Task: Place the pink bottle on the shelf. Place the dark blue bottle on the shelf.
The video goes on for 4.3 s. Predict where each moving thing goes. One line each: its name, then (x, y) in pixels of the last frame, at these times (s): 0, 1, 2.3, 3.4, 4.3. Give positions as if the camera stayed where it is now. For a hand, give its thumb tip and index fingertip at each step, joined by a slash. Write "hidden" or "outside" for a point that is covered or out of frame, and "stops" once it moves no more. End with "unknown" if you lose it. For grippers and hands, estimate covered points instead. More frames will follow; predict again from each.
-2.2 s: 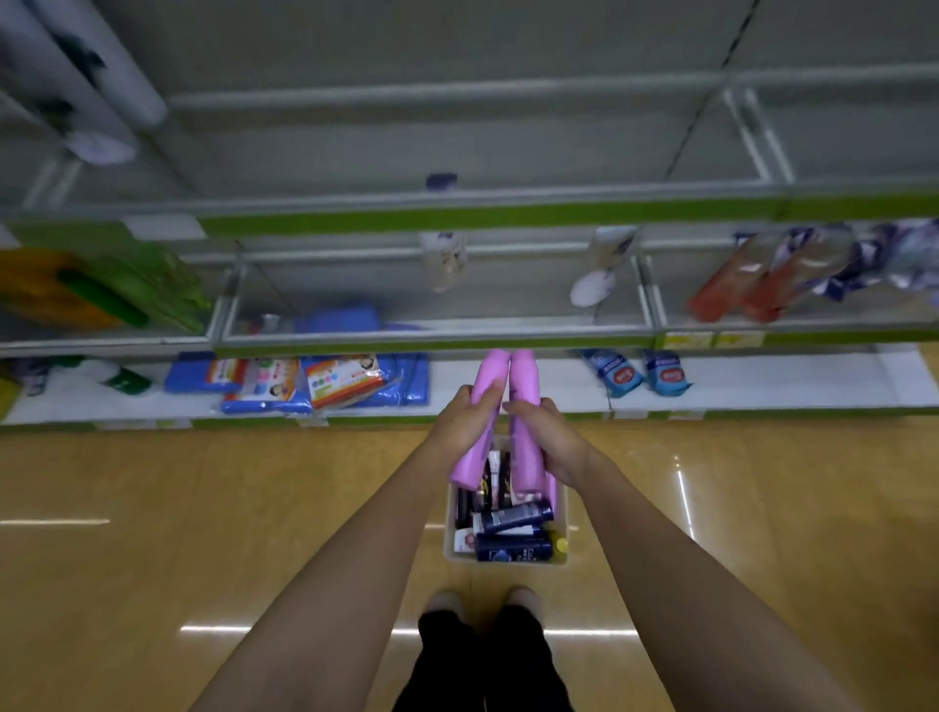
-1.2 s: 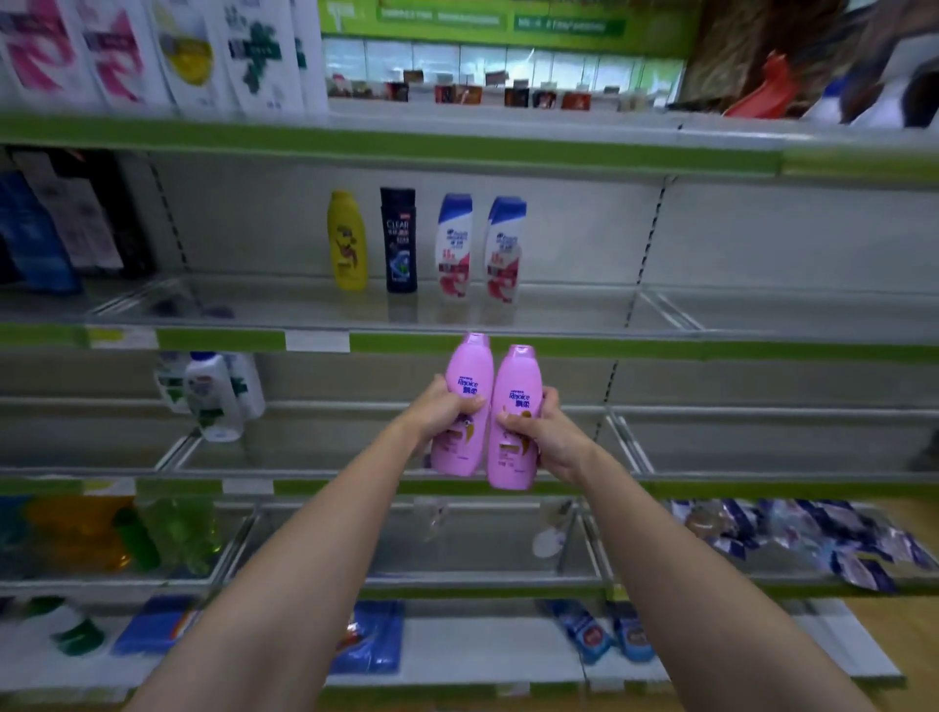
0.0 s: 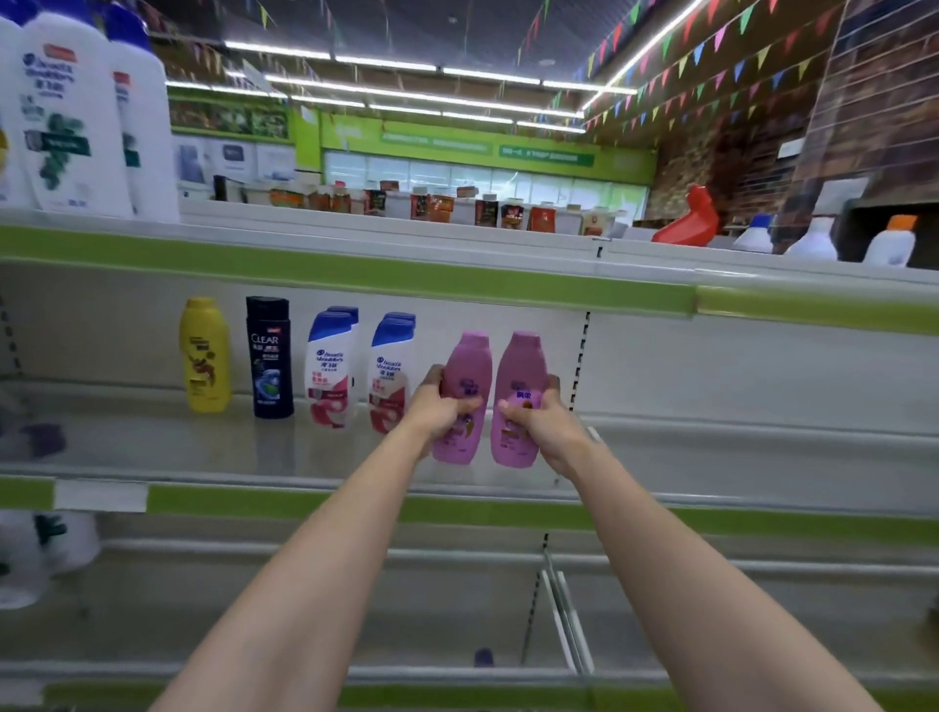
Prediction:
pink shampoo bottle: (462, 398) (469, 369) (441, 379) stops
pink shampoo bottle: (518, 399) (505, 381) (470, 388) stops
left hand: (481, 401)/(463, 378) (464, 393)/(450, 379) (379, 520)/(381, 497) outside outside
right hand: (497, 408)/(517, 392) (487, 394)/(511, 377) (406, 538)/(440, 496) outside outside

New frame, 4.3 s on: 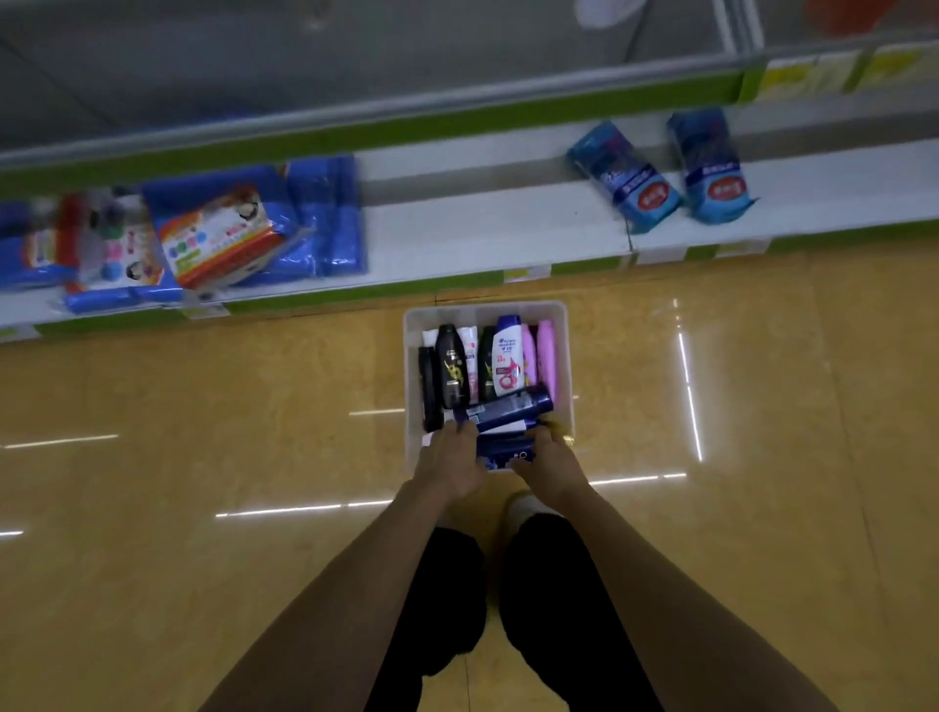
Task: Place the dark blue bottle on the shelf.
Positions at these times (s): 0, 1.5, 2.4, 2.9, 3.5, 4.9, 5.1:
dark blue Clear shampoo bottle: (503, 410) (360, 377) hidden hidden hidden hidden hidden
dark blue Clear shampoo bottle: (503, 451) (463, 417) hidden hidden hidden hidden hidden
left hand: (481, 457)/(473, 430) (388, 393)/(395, 398) unknown
right hand: (514, 462)/(531, 441) (420, 416)/(438, 367) unknown

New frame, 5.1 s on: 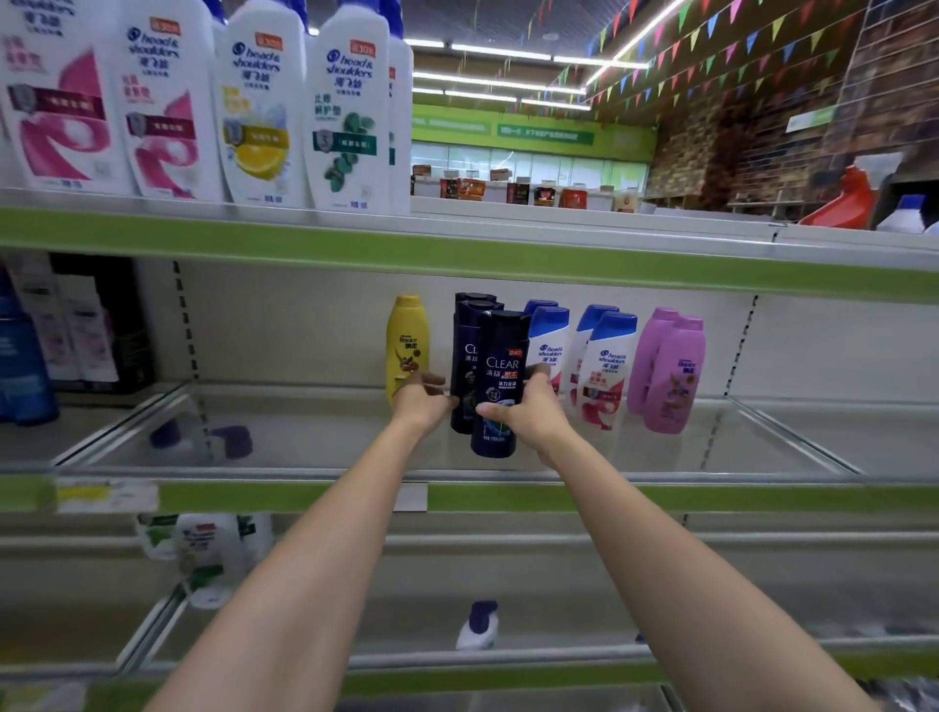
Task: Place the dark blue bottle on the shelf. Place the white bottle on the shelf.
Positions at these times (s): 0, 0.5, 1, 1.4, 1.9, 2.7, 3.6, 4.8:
dark blue Clear shampoo bottle: (499, 383) (477, 376) stops
left hand: (457, 398)/(441, 385) (445, 398)/(436, 385) (462, 414)/(454, 404) (513, 559)/(500, 533) outside outside outside outside
right hand: (475, 408)/(510, 380) (454, 398)/(499, 371) (479, 435)/(515, 394) (567, 582)/(570, 525) outside outside outside outside

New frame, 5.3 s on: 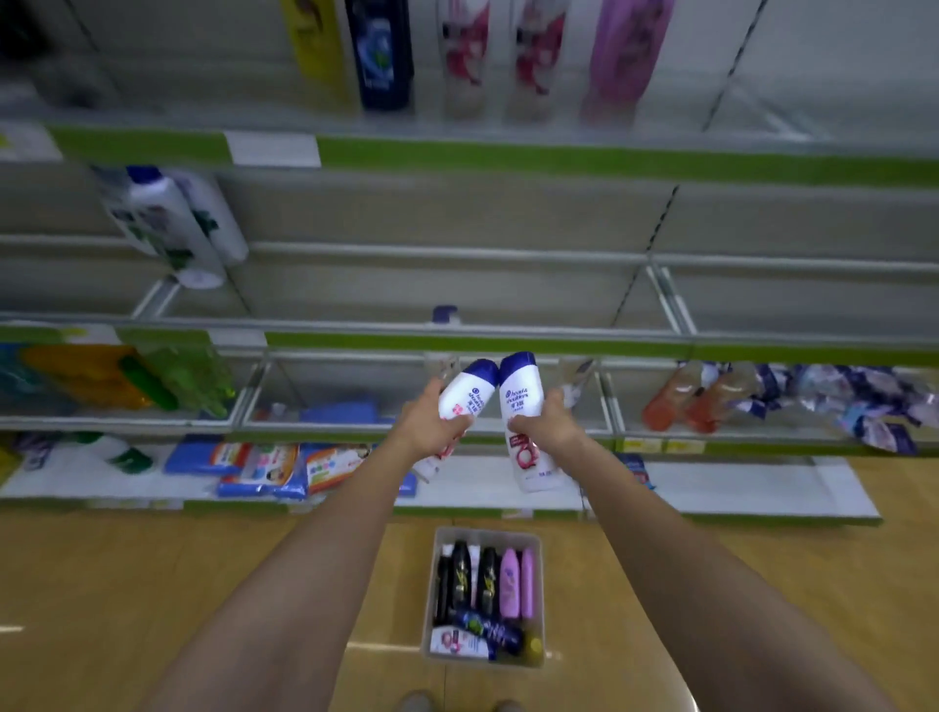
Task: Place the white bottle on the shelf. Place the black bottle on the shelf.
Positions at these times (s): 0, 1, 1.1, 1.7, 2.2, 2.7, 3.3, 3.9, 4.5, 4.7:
white shampoo bottle with blue cap: (455, 415) (477, 97) (479, 42) outside outside outside stops
white shampoo bottle with blue cap: (527, 421) (592, 114) (597, 63) outside outside outside stops
left hand: (470, 417)/(450, 397) (497, 108)/(460, 70) (495, 64)/(460, 22) outside (478, 2)/outside (485, 19)/outside (494, 263)/(478, 241) (471, 453)/(458, 431) (475, 562)/(466, 545) (472, 583)/(461, 572)
right hand: (509, 422)/(534, 408) (556, 126)/(596, 87) (560, 77)/(601, 38) outside (545, 11)/outside (541, 35)/(602, 18) (551, 262)/(575, 222) (503, 456)/(523, 427) (508, 574)/(529, 553) (500, 594)/(517, 580)

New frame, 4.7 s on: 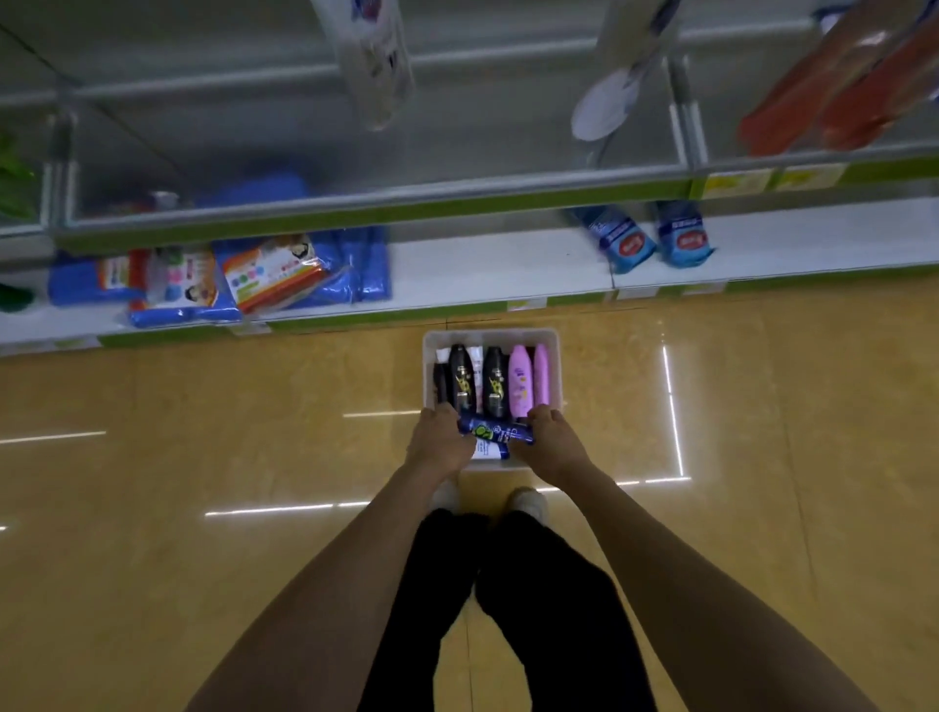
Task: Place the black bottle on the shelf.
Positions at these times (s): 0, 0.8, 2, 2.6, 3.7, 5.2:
black shampoo bottle: (461, 379) (466, 367) (476, 397) (488, 289) hidden hidden
black shampoo bottle: (494, 382) (490, 369) (523, 411) (605, 327) hidden hidden
left hand: (469, 437)/(454, 421) (464, 373)/(447, 365) (482, 419)/(461, 388) (495, 326)/(464, 282) unknown
right hand: (510, 444)/(532, 420) (487, 376)/(502, 370) (507, 408)/(531, 395) (561, 320)/(609, 298) unknown

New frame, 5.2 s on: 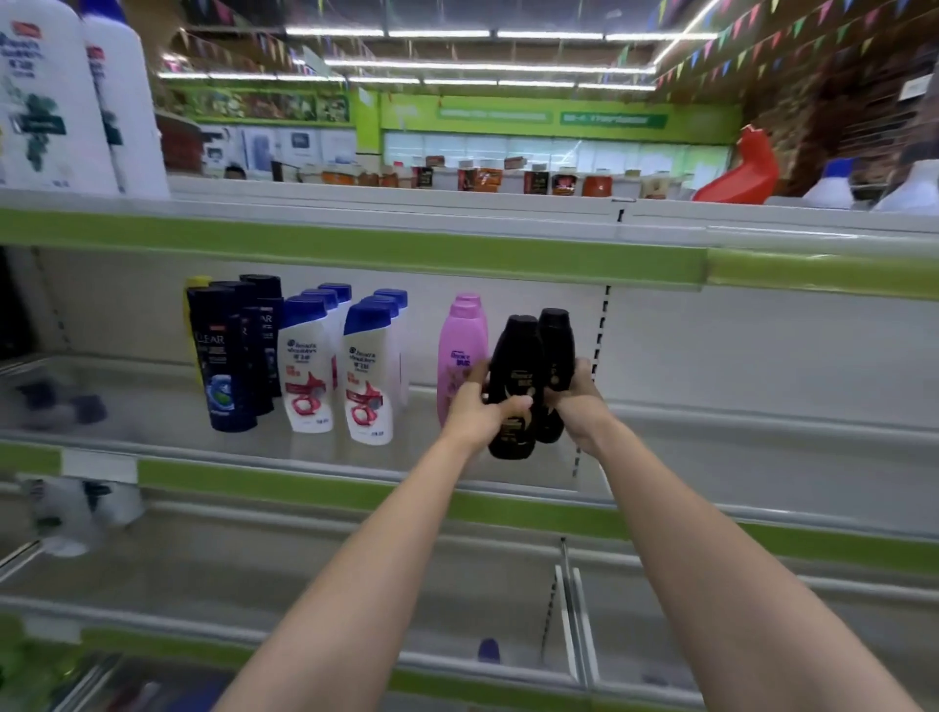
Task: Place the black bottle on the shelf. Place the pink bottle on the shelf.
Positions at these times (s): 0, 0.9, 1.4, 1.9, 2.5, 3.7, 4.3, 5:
black shampoo bottle: (514, 388) (517, 374) (499, 373) (499, 373) hidden hidden hidden hidden
black shampoo bottle: (555, 374) (531, 309) hidden hidden hidden hidden hidden hidden
left hand: (530, 399)/(508, 365) (517, 404)/(491, 392) (419, 519)/(426, 490) outside outside outside outside outside
right hand: (541, 396)/(556, 374) (545, 408)/(568, 392) (459, 537)/(492, 497) outside outside outside outside outside

